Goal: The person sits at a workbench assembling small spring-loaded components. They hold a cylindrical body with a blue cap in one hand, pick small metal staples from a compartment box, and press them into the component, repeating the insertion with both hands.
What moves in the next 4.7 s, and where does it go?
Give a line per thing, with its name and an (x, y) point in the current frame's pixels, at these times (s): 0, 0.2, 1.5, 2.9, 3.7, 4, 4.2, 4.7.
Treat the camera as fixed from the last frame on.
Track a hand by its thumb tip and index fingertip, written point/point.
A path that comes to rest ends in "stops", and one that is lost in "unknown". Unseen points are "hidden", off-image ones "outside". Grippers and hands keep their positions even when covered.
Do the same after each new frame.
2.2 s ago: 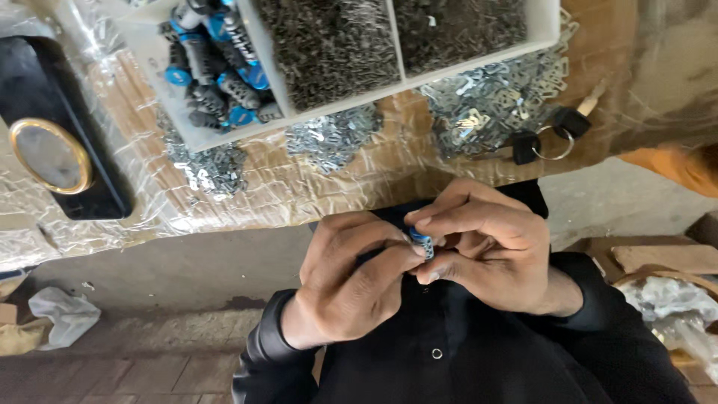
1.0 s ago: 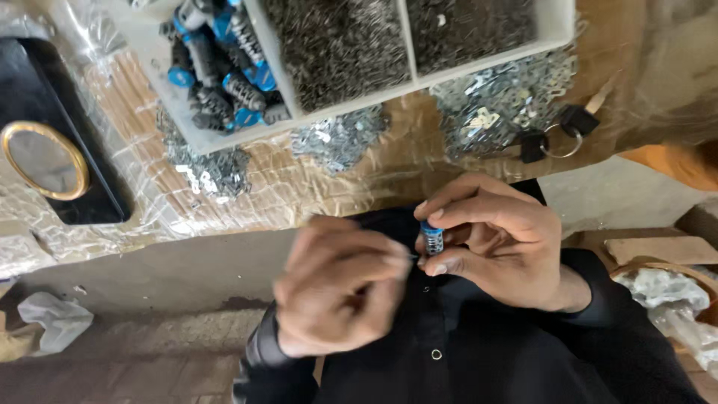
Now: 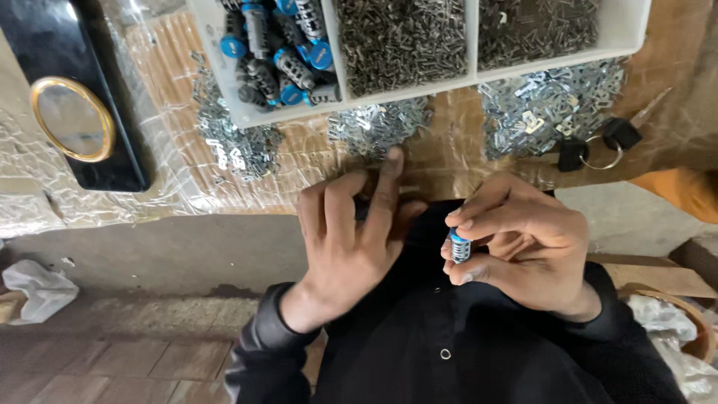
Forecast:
blue-capped lock cylinder: (460, 246) (461, 258) (497, 252) (521, 269) hidden hidden hidden hidden
blue-capped lock cylinder: hidden hidden hidden hidden hidden hidden (354, 100) outside
black-headed keys on a ring: (600, 146) (600, 146) (600, 146) (600, 146) (377, 351) hidden hidden hidden
left hand: (393, 217)/(389, 179) (398, 214)/(388, 176) (452, 215)/(451, 187) (522, 286)/(530, 238) (371, 282)/(384, 267) (289, 12)/outside (364, 75)/(317, 37) (413, 15)/outside
right hand: (460, 268)/(461, 228) (461, 275)/(462, 238) (493, 284)/(499, 239) (535, 295)/(535, 254) (422, 297)/(400, 233) (455, 101)/(458, 19) (371, 78)/(346, 39) (474, 5)/outside

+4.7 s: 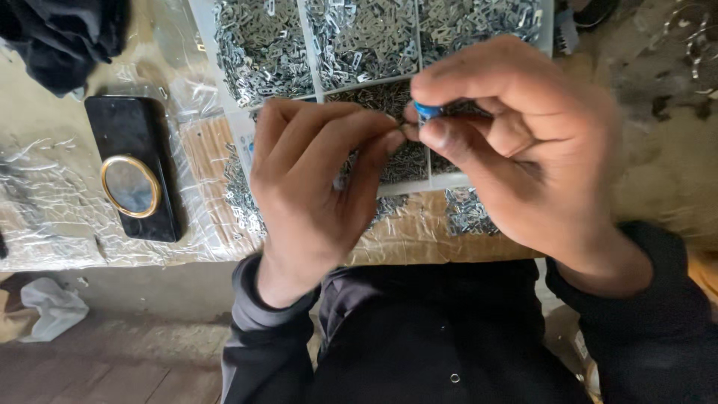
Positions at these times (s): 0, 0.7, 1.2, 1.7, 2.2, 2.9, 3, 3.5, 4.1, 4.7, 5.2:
blue-capped lock cylinder: (427, 113) (418, 154) (425, 130) (421, 141) (412, 151) (428, 121) (429, 127) (409, 145) (421, 142) (423, 139) (428, 130)
left hand: (390, 133)/(380, 124) (400, 156)/(391, 149) (407, 147)/(394, 132) (395, 164)/(376, 153) (384, 159)/(360, 161) (399, 138)/(386, 127) (398, 150)/(380, 141) (406, 146)/(375, 143) (387, 147)/(342, 130) (403, 134)/(367, 118) (394, 148)/(369, 142)
right hand: (435, 129)/(432, 99) (422, 160)/(427, 133) (436, 143)/(446, 98) (429, 158)/(434, 123) (420, 150)/(411, 133) (436, 136)/(446, 92) (432, 141)/(443, 100) (420, 150)/(416, 124) (419, 160)/(437, 117) (422, 153)/(445, 108) (430, 144)/(442, 103)

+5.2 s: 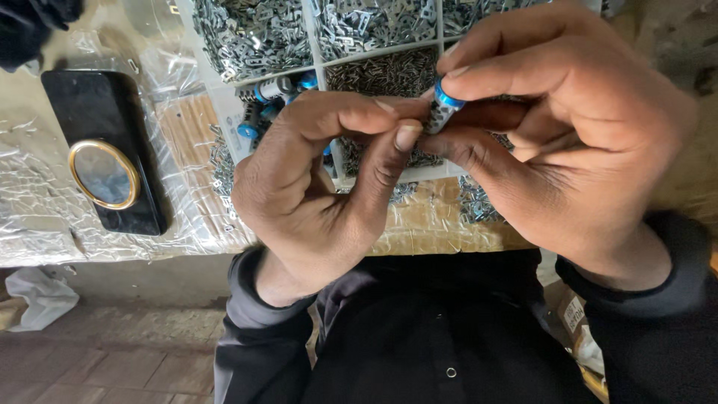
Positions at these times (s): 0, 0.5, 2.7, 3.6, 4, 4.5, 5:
blue-capped lock cylinder: (443, 107) (450, 87) (488, 267) (616, 238) (449, 301) (399, 314) (407, 306)
left hand: (405, 127)/(377, 122) (408, 126)/(395, 100) (583, 130)/(626, 108) (412, 242)/(414, 234) (353, 250)/(354, 240) (334, 239)/(288, 199) (352, 246)/(327, 215)
right hand: (444, 123)/(462, 74) (442, 112)/(458, 65) (483, 279)/(499, 262) (578, 246)/(645, 215) (455, 324)/(457, 285) (401, 326)/(395, 300) (410, 316)/(407, 287)

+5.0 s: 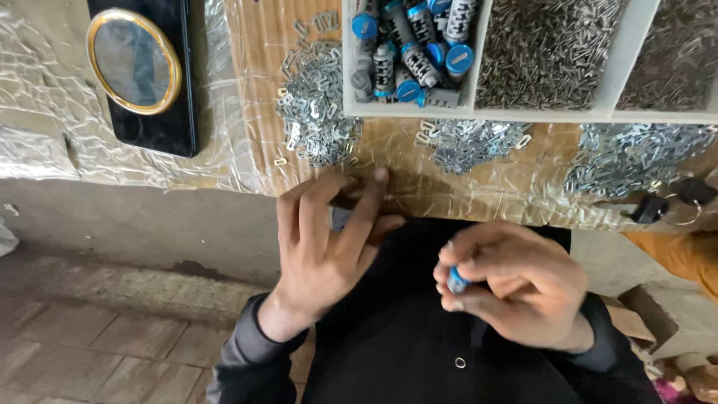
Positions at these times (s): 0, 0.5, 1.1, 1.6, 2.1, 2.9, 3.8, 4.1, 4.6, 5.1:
blue-capped lock cylinder: (457, 281) (473, 265) (487, 269) (463, 266) (518, 267) (485, 294) (505, 266) (487, 261) (495, 270) (501, 298)
left hand: (392, 212)/(377, 171) (380, 215)/(383, 218) (490, 275)/(499, 265) (400, 236)/(379, 202) (431, 235)/(437, 241) (473, 280)/(476, 266) (474, 239)/(484, 242) (489, 266)/(512, 266) (451, 211)/(464, 176) (431, 219)/(461, 208)
right hand: (456, 292)/(462, 260) (469, 285)/(483, 247) (487, 286)/(495, 247) (464, 288)/(464, 246) (510, 287)/(529, 242) (481, 307)/(486, 279) (504, 289)/(516, 246) (492, 276)/(497, 239) (495, 292)/(501, 249) (505, 315)/(509, 277)

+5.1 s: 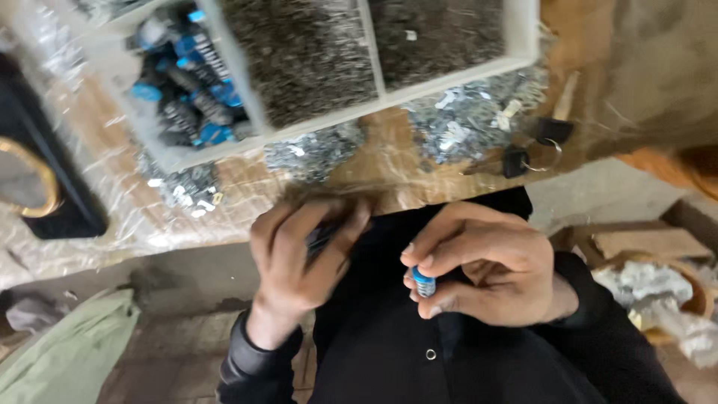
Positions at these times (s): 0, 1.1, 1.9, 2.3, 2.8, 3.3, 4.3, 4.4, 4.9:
blue-capped lock cylinder: (424, 282) (399, 260) (436, 252) (433, 256) (421, 252) (409, 250) (419, 268) (426, 265) (418, 258)
left hand: (359, 217)/(368, 204) (294, 228)/(262, 220) (306, 230)/(295, 233) (258, 205)/(241, 203) (287, 221)/(255, 201) (325, 270)/(337, 260) (401, 267)/(391, 259) (410, 279)/(402, 272) (420, 273)/(405, 262)
right hand: (434, 297)/(424, 260) (409, 278)/(396, 239) (440, 273)/(440, 226) (436, 278)/(434, 237) (421, 275)/(418, 236) (418, 270)/(408, 229) (426, 296)/(414, 248) (431, 290)/(422, 241) (428, 270)/(418, 237)

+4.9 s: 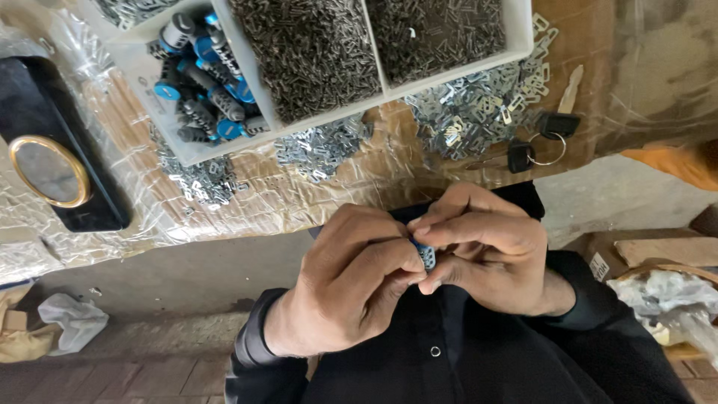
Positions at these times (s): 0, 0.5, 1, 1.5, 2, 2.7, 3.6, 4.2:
blue-capped lock cylinder: (424, 255) (411, 254) (415, 254) (418, 247) (418, 242) (412, 241) (408, 249) (427, 266)
left hand: (426, 270)/(411, 258) (405, 267)/(398, 256) (414, 267)/(402, 255) (421, 260)/(405, 251) (419, 255)/(400, 245) (416, 251)/(401, 244) (396, 256)/(393, 254) (287, 122)/(272, 137)
right hand: (435, 268)/(425, 234) (420, 266)/(408, 234) (423, 267)/(413, 235) (429, 265)/(421, 225) (424, 272)/(423, 223) (420, 268)/(418, 224) (412, 275)/(410, 229) (435, 288)/(423, 248)

